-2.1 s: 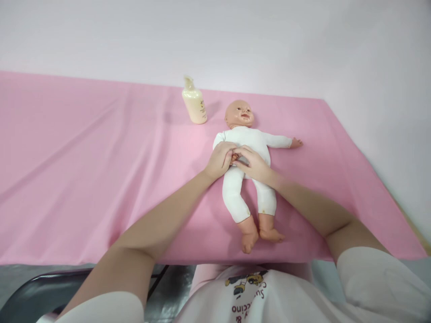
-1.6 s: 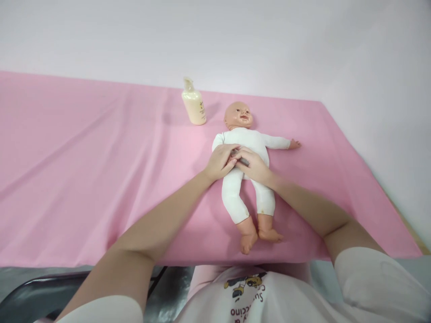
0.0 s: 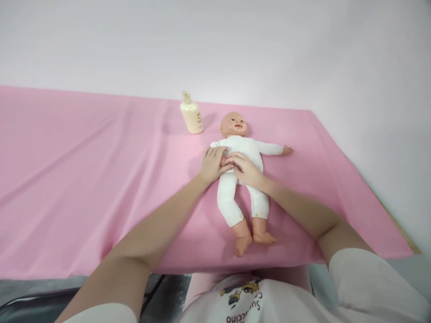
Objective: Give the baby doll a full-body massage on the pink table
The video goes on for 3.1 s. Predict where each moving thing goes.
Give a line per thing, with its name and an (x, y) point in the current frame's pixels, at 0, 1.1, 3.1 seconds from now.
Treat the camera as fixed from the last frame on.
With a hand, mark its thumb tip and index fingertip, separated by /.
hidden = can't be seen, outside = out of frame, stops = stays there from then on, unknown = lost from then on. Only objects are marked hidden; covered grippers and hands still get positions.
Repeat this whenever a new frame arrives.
right hand: (233, 167)/(222, 166) (229, 167)/(223, 171) (243, 232)/(233, 218)

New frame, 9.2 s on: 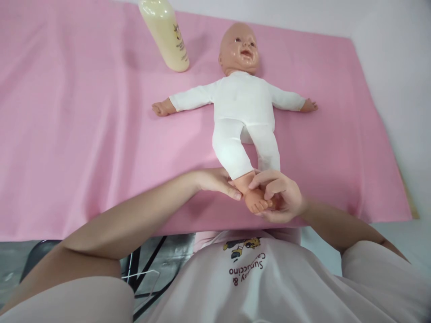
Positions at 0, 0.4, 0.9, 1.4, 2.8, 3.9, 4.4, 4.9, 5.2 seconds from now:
left hand: (242, 204)/(262, 191) (238, 205)/(265, 180) (240, 201)/(264, 177) (242, 201)/(265, 175) (248, 197)/(263, 174) (239, 207)/(261, 175) (238, 205)/(260, 175) (239, 196)/(261, 176) (240, 197)/(260, 176)
right hand: (258, 215)/(267, 204) (254, 216)/(267, 205) (247, 214)/(258, 209) (247, 221)/(258, 204) (242, 217)/(239, 188) (263, 212)/(239, 201) (252, 219)/(239, 200) stops

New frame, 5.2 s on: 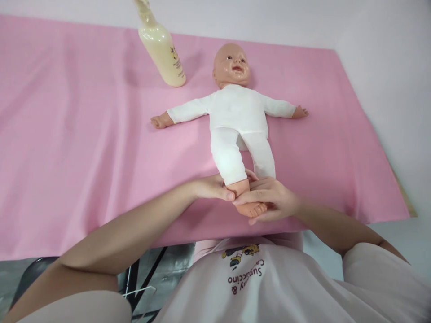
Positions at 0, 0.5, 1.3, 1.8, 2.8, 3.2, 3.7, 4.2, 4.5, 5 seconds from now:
left hand: (235, 204)/(256, 182) (232, 193)/(256, 182) (227, 185)/(251, 172) (229, 201)/(255, 172) unknown
right hand: (247, 226)/(232, 207) (257, 203)/(232, 204) (243, 201)/(230, 193) (243, 200)/(233, 189) (244, 198)/(235, 192) (243, 198)/(231, 182) (244, 195)/(235, 172) (247, 196)/(234, 185) (248, 195)/(234, 190) (247, 196)/(232, 197)

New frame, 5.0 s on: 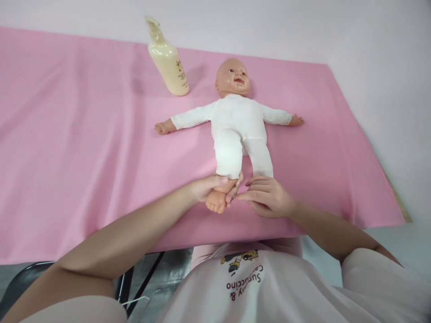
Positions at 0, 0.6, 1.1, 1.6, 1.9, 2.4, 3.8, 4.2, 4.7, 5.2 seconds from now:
left hand: (228, 174)/(234, 185) (218, 159)/(236, 175) (217, 153)/(239, 171) (218, 148)/(237, 166) (223, 146)/(237, 161) (222, 152)/(216, 139) (244, 217)/(253, 177) (244, 223)/(255, 181) (244, 209)/(248, 189) (239, 227)/(248, 187)
right hand: (246, 200)/(232, 200) (250, 185)/(241, 188) (253, 173)/(254, 151) (252, 169)/(264, 143) (261, 157)/(256, 154) (261, 168)/(239, 167) (255, 183)/(242, 195) (252, 178)/(250, 201) (245, 183)/(244, 199) (244, 190)/(254, 202)

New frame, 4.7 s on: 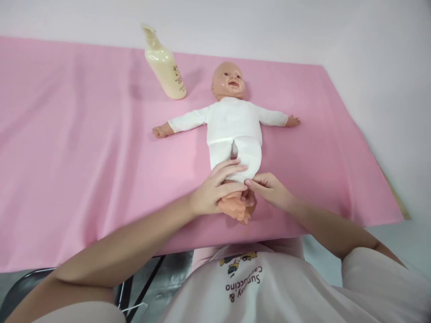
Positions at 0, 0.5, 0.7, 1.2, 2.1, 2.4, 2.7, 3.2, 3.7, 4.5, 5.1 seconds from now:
left hand: (242, 210)/(246, 190) (237, 229)/(245, 188) (235, 229)/(247, 185) (228, 217)/(248, 177) (246, 218)/(254, 175) (248, 222)/(257, 177) (247, 221)/(256, 181) (244, 198)/(249, 190) (247, 202)/(249, 199) (244, 196)/(250, 193) (240, 191)/(244, 195)
right hand: (242, 184)/(242, 200) (242, 192)/(252, 203) (243, 198)/(247, 204) (243, 201)/(246, 198) (235, 210)/(237, 196) (237, 216)/(239, 201) (237, 219)/(243, 202) (252, 216)/(255, 205) (267, 223)/(252, 205) (237, 212)/(239, 184) (241, 209)/(247, 189)

